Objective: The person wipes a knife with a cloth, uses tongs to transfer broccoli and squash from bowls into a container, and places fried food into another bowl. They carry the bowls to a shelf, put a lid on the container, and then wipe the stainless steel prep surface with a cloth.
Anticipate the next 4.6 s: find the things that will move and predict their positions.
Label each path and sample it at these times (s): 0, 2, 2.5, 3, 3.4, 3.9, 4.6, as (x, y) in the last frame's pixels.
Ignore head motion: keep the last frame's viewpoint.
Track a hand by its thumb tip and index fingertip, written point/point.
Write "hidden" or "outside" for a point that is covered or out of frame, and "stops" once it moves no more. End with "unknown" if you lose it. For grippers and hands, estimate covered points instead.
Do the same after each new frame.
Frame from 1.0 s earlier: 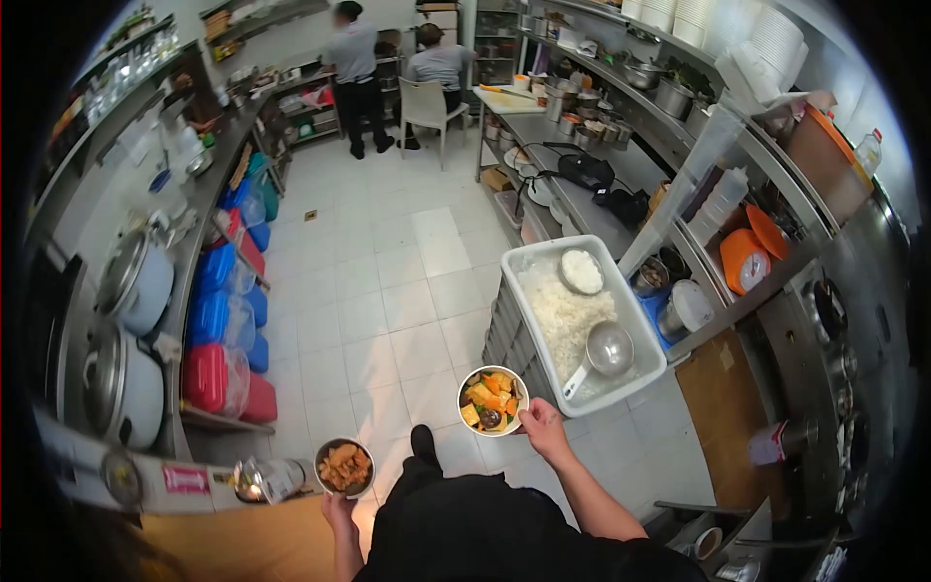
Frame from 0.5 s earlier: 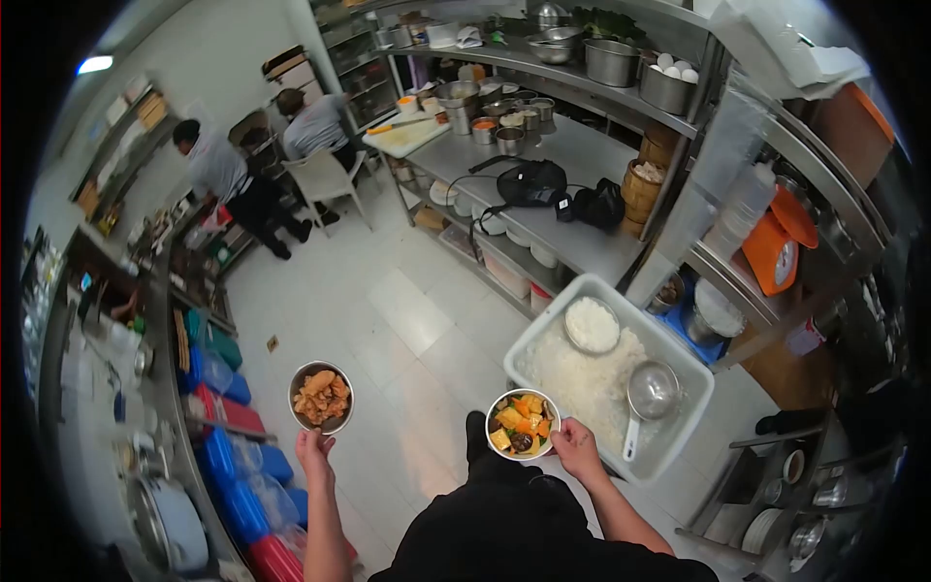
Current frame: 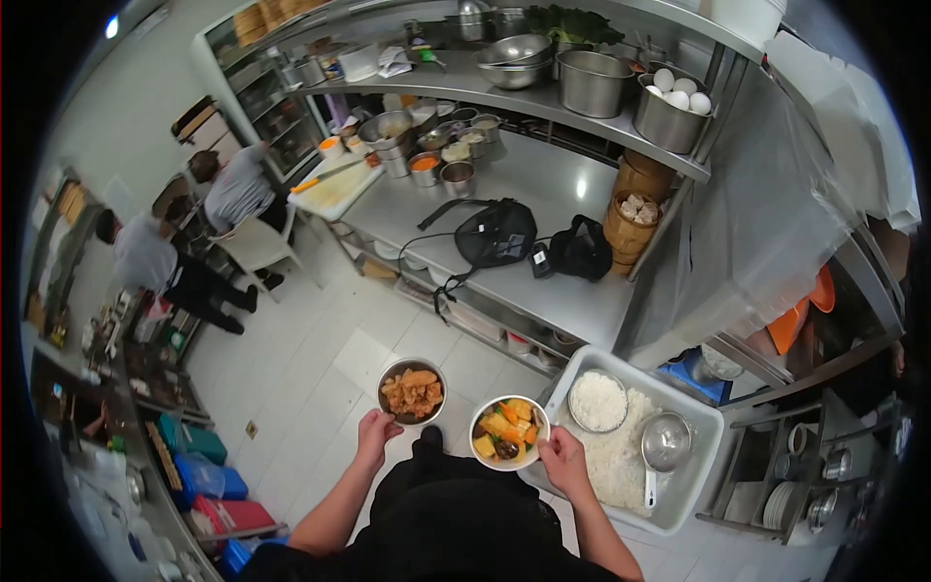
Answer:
white paper bowl of vegetables: (509, 432) hidden hidden (563, 283) (560, 282) (519, 292) (351, 296)
metal bowl of fried food: (412, 391) (511, 167) stops
empty white paper container: hidden hidden hidden hidden (526, 194) (545, 169) (545, 169)

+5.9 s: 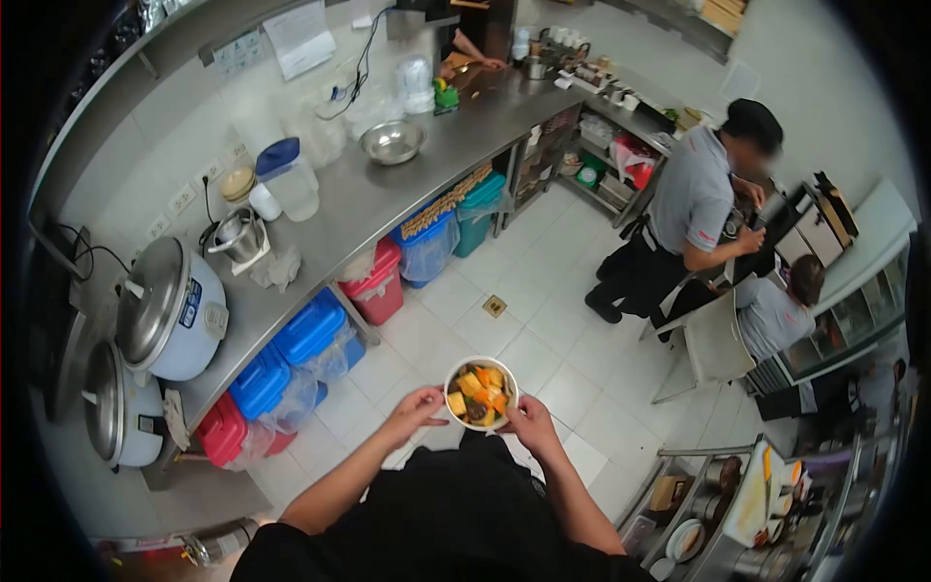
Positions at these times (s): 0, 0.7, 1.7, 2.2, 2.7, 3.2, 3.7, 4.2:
white paper bowl of vegetables: (480, 394) (451, 213) (449, 131) (449, 131) hidden hidden hidden hidden
left hand: (440, 399)/(443, 403) (426, 225)/(427, 227) (474, 319)/(480, 322) (358, 372)/(362, 367) outside outside outside unknown
right hand: (507, 409)/(508, 413) (489, 243)/(491, 249) (464, 443)/(458, 448) (414, 556)/(413, 554) (274, 572)/(278, 574) (268, 579)/(269, 576) outside outside

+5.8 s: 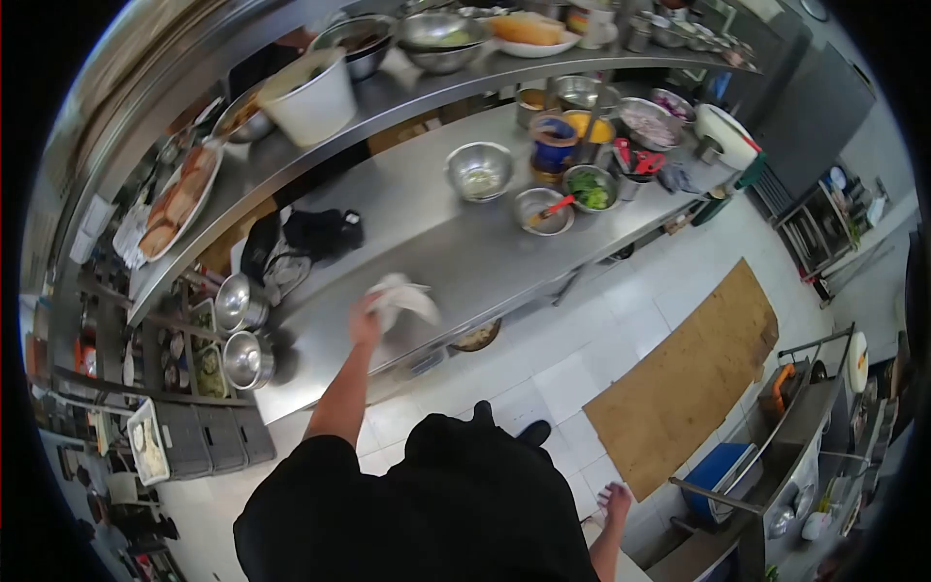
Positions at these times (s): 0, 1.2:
white cloth: (403, 301) (543, 201)
blue-grey cloth: (678, 178) (701, 163)
left hand: (373, 316)/(380, 295) (702, 189)/(707, 182)
right hand: (613, 485)/(610, 483) (692, 423)/(686, 426)

